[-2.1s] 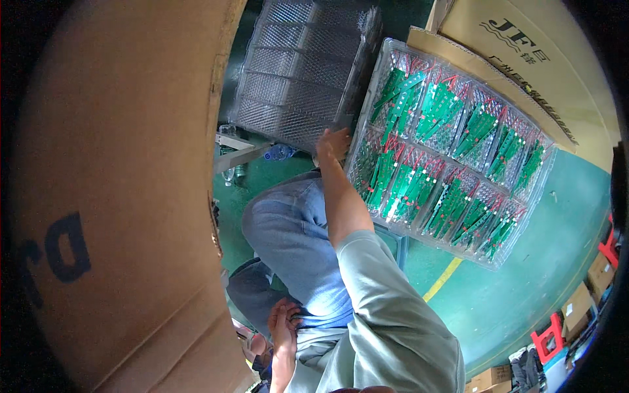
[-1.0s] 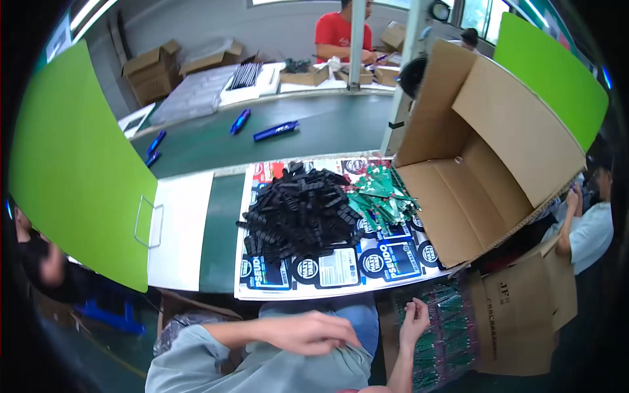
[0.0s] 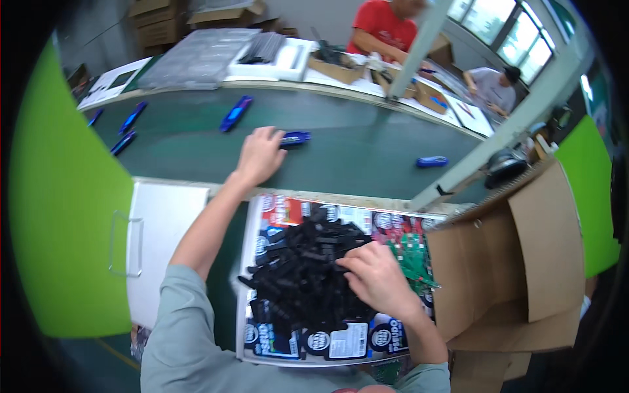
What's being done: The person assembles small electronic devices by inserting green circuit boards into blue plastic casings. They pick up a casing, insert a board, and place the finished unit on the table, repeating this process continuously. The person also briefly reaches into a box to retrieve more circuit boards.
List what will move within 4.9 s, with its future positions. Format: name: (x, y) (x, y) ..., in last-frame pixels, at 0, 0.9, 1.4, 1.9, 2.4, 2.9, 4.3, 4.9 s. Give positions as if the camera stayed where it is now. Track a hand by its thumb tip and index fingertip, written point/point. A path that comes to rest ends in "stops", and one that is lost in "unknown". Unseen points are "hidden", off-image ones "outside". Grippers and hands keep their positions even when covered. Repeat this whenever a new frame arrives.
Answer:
blue plastic casing: (289, 140) (326, 192) (334, 202) (328, 207) (325, 199) (330, 200) (332, 203) (333, 209)
green circuit board with wires: hidden hidden hidden hidden (403, 268) (408, 271) (326, 215) (324, 219)
black button pad: (340, 267) (341, 200) (332, 204) (330, 206) (327, 201) (330, 201) (333, 191) (335, 196)
left hand: (280, 152)/(278, 133) (318, 213)/(316, 189) (325, 216)/(329, 200) (318, 213)/(323, 199) (319, 212)/(321, 191) (320, 212)/(325, 193) (317, 199)/(330, 184) (320, 202)/(335, 189)
right hand: (350, 276)/(343, 262) (351, 200)/(355, 190) (341, 202)/(350, 197) (346, 201)/(366, 177) (403, 269)/(407, 259) (408, 267)/(412, 262) (344, 203)/(350, 185) (344, 203)/(346, 187)

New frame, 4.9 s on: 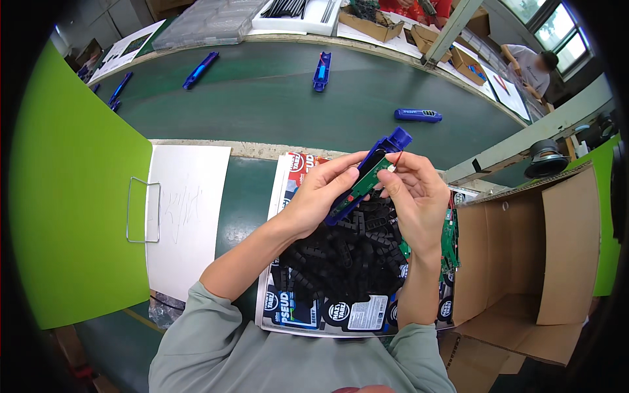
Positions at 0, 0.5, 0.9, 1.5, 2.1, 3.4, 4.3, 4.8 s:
blue plastic casing: (368, 175) (365, 178) (369, 176) (375, 174) (337, 143) (323, 98) (289, 101) (289, 101)
blue plastic casing: (419, 115) (419, 115) (419, 115) (419, 115) (419, 115) (419, 115) (466, 132) (511, 278)
green circuit board with wires: (361, 188) (358, 189) (367, 177) (373, 171) (337, 139) (324, 96) (289, 101) (289, 101)
black button pad: hidden hidden hidden hidden (376, 239) (391, 226) (395, 224) (411, 216)
left hand: (357, 169)/(372, 154) (356, 170)/(370, 157) (358, 173)/(371, 155) (362, 182)/(368, 154) (332, 146)/(336, 119) (310, 101)/(308, 87) (375, 124)/(378, 110) (371, 200)/(381, 178)
right hand: (383, 172)/(387, 155) (378, 174)/(385, 157) (378, 164)/(398, 144) (376, 160)/(399, 136) (377, 247)/(378, 233) (387, 223)/(387, 214) (388, 226)/(393, 216) (418, 220)/(427, 210)

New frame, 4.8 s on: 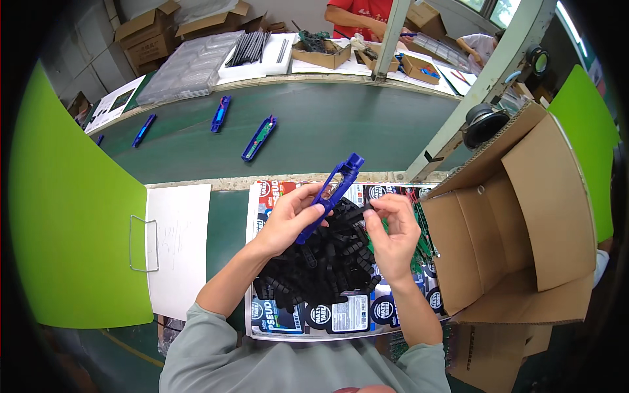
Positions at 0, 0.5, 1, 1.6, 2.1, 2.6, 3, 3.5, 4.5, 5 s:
blue plastic casing: (330, 196) (321, 201) (326, 205) (324, 204) (314, 215) (310, 215) (310, 215) (313, 222) (301, 203) (248, 198)
green circuit board with wires: hidden hidden hidden (423, 235) (346, 230) (333, 223) (332, 221) (334, 223) (328, 192) (284, 166)
black button pad: (358, 211) (335, 201) (334, 199) (335, 197) (344, 201) (345, 199) (344, 199) hidden hidden hidden
left hand: (321, 205)/(329, 186) (329, 210)/(333, 192) (324, 211)/(330, 189) (328, 210)/(333, 190) (326, 202)/(342, 191) (326, 203)/(342, 190) (326, 202)/(342, 189) (329, 207)/(345, 196) (321, 203)/(328, 180) (281, 174)/(284, 148)
right hand: (366, 214)/(372, 203) (344, 196)/(355, 187) (389, 202)/(399, 186) (423, 221)/(426, 210) (371, 219)/(381, 197) (351, 218)/(359, 198) (351, 213)/(355, 195) (351, 213)/(356, 194) (364, 228)/(378, 210) (315, 294)/(330, 257)

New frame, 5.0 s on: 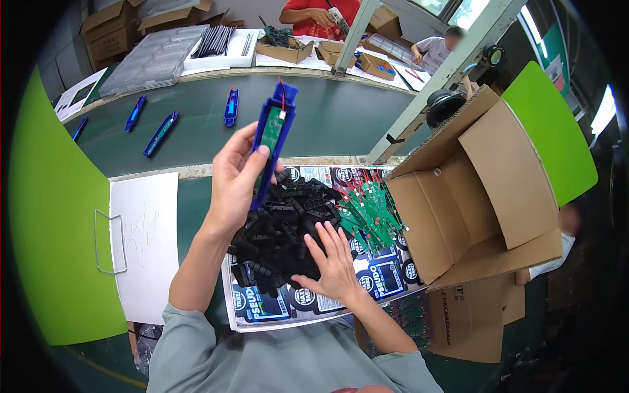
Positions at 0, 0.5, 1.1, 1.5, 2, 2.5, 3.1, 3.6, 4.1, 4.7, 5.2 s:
blue plastic casing: (271, 142) (215, 125) (203, 117) (192, 152) (268, 141) (308, 151) (312, 151) (316, 149) (373, 116) (294, 125) (294, 125)
green circuit board with wires: (269, 140) (212, 121) (201, 116) (191, 154) (266, 140) (307, 149) (310, 150) (315, 147) (373, 115) (294, 125) (294, 125)
left hand: (269, 146)/(268, 124) (198, 121)/(202, 89) (190, 125)/(200, 89) (268, 145)/(273, 113) (262, 138)/(262, 113) (274, 155)/(275, 134) (276, 161)/(278, 141) (281, 158)/(282, 141) (321, 121)/(322, 115) (308, 122)/(301, 114) (227, 208)/(233, 197)
right hand: (296, 277)/(308, 235) (301, 275)/(317, 235) (304, 271)/(319, 233) (305, 276)/(320, 238) (310, 267)/(322, 232) (323, 236)/(324, 224) (327, 236)/(329, 224) (323, 238)/(328, 227) (320, 240)/(323, 228) (319, 242)/(322, 230) (327, 235)/(330, 222)

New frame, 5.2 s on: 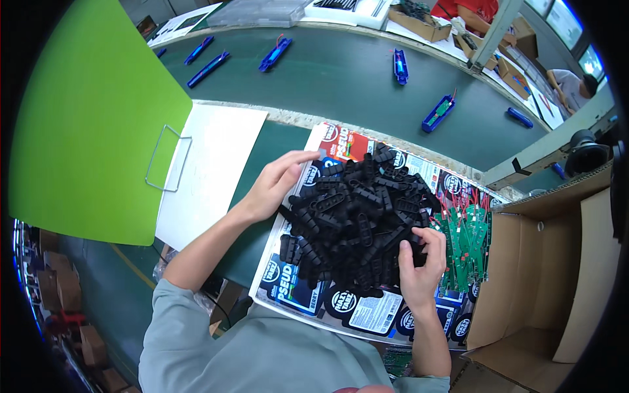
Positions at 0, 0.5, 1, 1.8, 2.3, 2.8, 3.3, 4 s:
left hand: (302, 168)/(317, 158) (268, 217)/(283, 202) (372, 228)/(386, 220) (335, 239)/(336, 191) (337, 138)/(341, 125) (340, 135)/(342, 129) (341, 136)/(342, 130) (339, 142)/(341, 134)
right hand: (404, 246)/(414, 232) (405, 244)/(413, 231) (406, 243)/(414, 230) (406, 244)/(414, 230) (404, 245)/(413, 231) (414, 244)/(429, 225) (407, 342)/(423, 331) (410, 344)/(419, 327)

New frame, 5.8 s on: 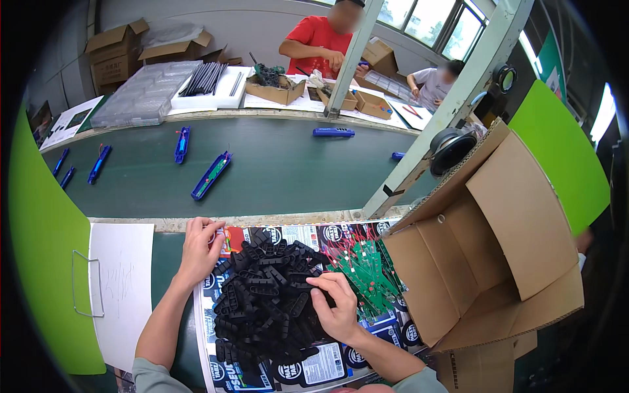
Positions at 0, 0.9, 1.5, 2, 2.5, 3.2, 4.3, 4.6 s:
blue plastic casing: (334, 133) (334, 133) (334, 133) (334, 133) (334, 133) (334, 133) (299, 139) (302, 178)
left hand: (222, 237)/(221, 225) (221, 239)/(220, 225) (223, 237)/(221, 222) (224, 239)/(222, 224) (222, 239)/(221, 223) (212, 229)/(213, 216) (280, 152)/(281, 141) (284, 193)/(286, 177)

